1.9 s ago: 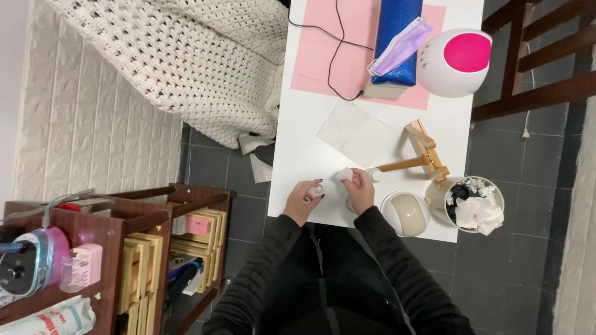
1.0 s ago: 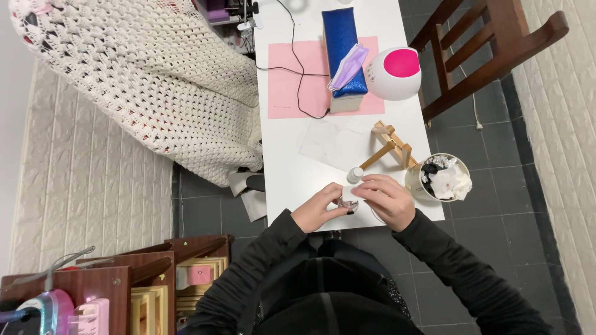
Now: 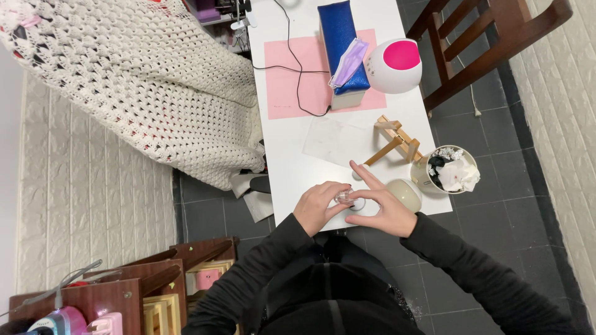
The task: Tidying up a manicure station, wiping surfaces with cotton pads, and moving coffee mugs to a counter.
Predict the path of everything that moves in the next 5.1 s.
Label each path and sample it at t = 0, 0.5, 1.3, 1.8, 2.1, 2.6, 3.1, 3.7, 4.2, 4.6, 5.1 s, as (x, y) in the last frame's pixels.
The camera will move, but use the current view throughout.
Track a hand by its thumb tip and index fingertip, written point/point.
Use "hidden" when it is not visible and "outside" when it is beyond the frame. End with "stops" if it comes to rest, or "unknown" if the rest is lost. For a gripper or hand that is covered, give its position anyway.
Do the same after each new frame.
small clear glass cup: (343, 197) (333, 197) (339, 191) (327, 187) (331, 186) (332, 188) (332, 188) (332, 188) hidden hidden hidden
pink-stained cotton pad: (348, 196) (341, 197) (344, 190) (383, 208) (393, 221) (394, 222) (401, 224) (378, 213) (358, 206) (353, 208) (361, 204)
round palette with beaded rim: (357, 204) (357, 204) (357, 204) (357, 204) (357, 204) (364, 199) (365, 199) (380, 209) (367, 205) (363, 209) (357, 204)
left hand: (349, 206)/(347, 187) (345, 210)/(347, 192) (341, 198)/(342, 181) (334, 191)/(333, 180) (337, 190)/(336, 179) (367, 216)/(369, 190) (370, 211)/(368, 187) (377, 224)/(394, 190) (365, 229)/(383, 188) (363, 229)/(380, 186) (356, 198)/(370, 170)
right hand: (349, 221)/(345, 200) (353, 216)/(347, 197) (345, 197)/(338, 190) (395, 214)/(387, 208) (406, 228)/(397, 223) (405, 227)/(395, 222) (409, 231)/(399, 225) (389, 229)/(379, 215) (369, 238)/(365, 208) (361, 239)/(355, 210) (381, 210)/(367, 200)

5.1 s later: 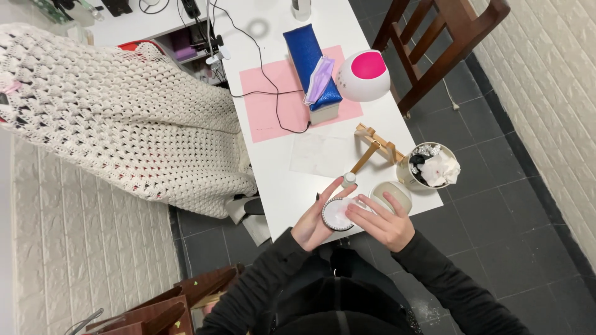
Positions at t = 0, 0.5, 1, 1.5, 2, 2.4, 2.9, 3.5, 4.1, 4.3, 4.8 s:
pink-stained cotton pad: (343, 214) (325, 207) (311, 194) (309, 205) (316, 198) (320, 194) (323, 204) (310, 204) (323, 206) (308, 215) (318, 203)
round palette with beaded rim: (339, 214) (322, 203) (319, 202) (315, 197) (325, 204) (325, 205) (319, 203) (320, 199) (319, 205) (321, 204) (324, 207)
left hand: (335, 209)/(347, 181) (295, 178)/(328, 172) (290, 179)/(322, 169) (288, 174)/(316, 174) (298, 179)/(326, 177) (299, 178)/(332, 184) (289, 177)/(326, 180) stops
right hand: (362, 217)/(347, 210) (339, 237)/(325, 208) (308, 240)/(312, 197) (310, 256)/(310, 209) (317, 240)/(319, 200) (318, 238)/(319, 198) (326, 240)/(324, 206) (314, 248)/(311, 205) (326, 244)/(318, 209) (318, 254)/(310, 214) (328, 232)/(320, 202)

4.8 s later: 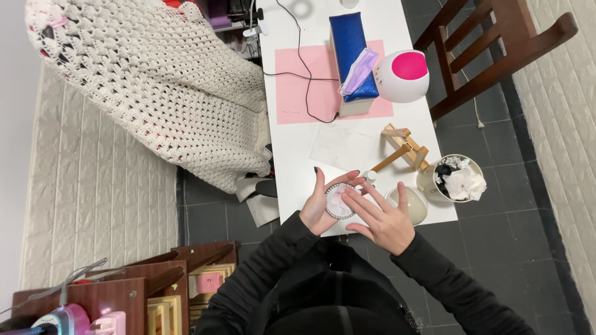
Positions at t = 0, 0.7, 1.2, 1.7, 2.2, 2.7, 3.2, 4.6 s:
pink-stained cotton pad: (342, 195) (340, 196) (346, 190) (328, 201) (324, 192) (325, 204) (322, 220) (322, 202)
round palette with beaded rim: (341, 200) (345, 196) (340, 198) (336, 192) (331, 184) (329, 193) (329, 207) (333, 201)
left hand: (313, 166)/(356, 172) (319, 165)/(359, 170) (311, 166)/(354, 171) (301, 163)/(348, 172) (295, 172)/(338, 164) (293, 163)/(336, 165) (313, 166)/(354, 188) (299, 168)/(345, 181)
right hand: (347, 224)/(345, 194) (353, 206)/(346, 194) (346, 221)/(344, 192) (323, 246)/(328, 201) (329, 231)/(327, 187) (340, 236)/(329, 200) (338, 257)/(324, 218) (323, 242)/(325, 198)

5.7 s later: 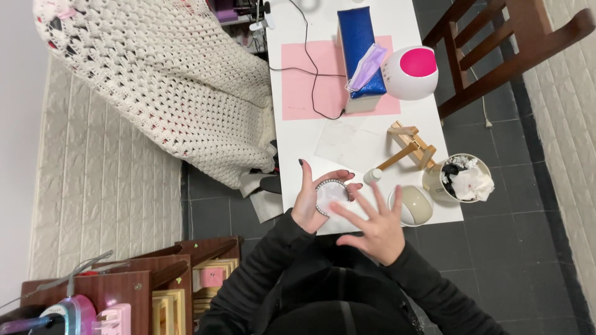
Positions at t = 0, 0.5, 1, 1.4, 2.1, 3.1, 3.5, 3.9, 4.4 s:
pink-stained cotton pad: (332, 205) (338, 203) (329, 213) (318, 215) (321, 215) (291, 269) (255, 324) outside outside
round palette with beaded rim: (332, 197) (327, 198) (326, 200) (323, 196) (309, 208) (269, 288) outside outside outside
left hand: (299, 162)/(345, 174) (298, 164)/(341, 173) (297, 166)/(340, 175) (290, 169)/(340, 176) (277, 168)/(333, 180) (229, 296)/(258, 275) outside outside outside
right hand: (329, 247)/(330, 205) (335, 243)/(336, 204) (348, 220)/(331, 209) (331, 218)/(324, 214) (331, 226)/(318, 209) (303, 262)/(296, 270) (252, 319)/(250, 327) outside outside

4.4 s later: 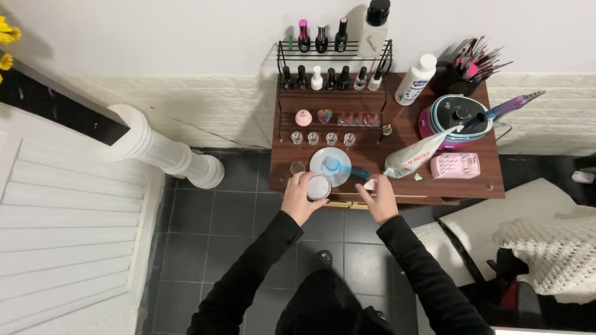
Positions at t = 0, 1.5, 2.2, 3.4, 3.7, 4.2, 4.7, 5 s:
pink-stained cotton pad: (371, 185) (391, 195) outside outside outside outside outside outside
round palette with beaded rim: (318, 187) (340, 162) hidden hidden hidden hidden hidden hidden
left hand: (325, 201)/(314, 175) (346, 187)/(346, 166) outside outside outside outside outside outside
right hand: (365, 182)/(370, 183) (387, 197)/(399, 189) outside outside outside outside outside outside

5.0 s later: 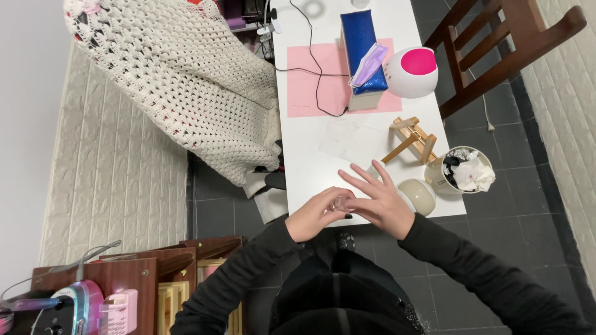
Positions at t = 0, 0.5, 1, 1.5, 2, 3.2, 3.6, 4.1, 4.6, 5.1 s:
small clear glass cup: (340, 204) (342, 194) (340, 199) (338, 216) (340, 197) (338, 206) (338, 203) (331, 200) (329, 196) (342, 199)
pink-stained cotton pad: (341, 204) (345, 194) (343, 199) (342, 215) (345, 197) (342, 207) (342, 203) (336, 200) (351, 191) (357, 201)
left hand: (344, 212)/(350, 194) (342, 206)/(348, 187) (336, 208)/(344, 189) (333, 214)/(350, 204) (338, 206)/(343, 184) (341, 220)/(349, 201) (339, 210)/(343, 193) (337, 209)/(338, 191) (332, 206)/(333, 189) (330, 197)/(343, 182)
right hand: (351, 213)/(347, 205) (354, 226)/(339, 199) (346, 223)/(339, 202) (360, 221)/(341, 211) (349, 235)/(337, 207) (359, 218)/(340, 206) (348, 236)/(339, 199) (347, 220)/(341, 197) (358, 198)/(344, 199) (364, 210)/(360, 201)

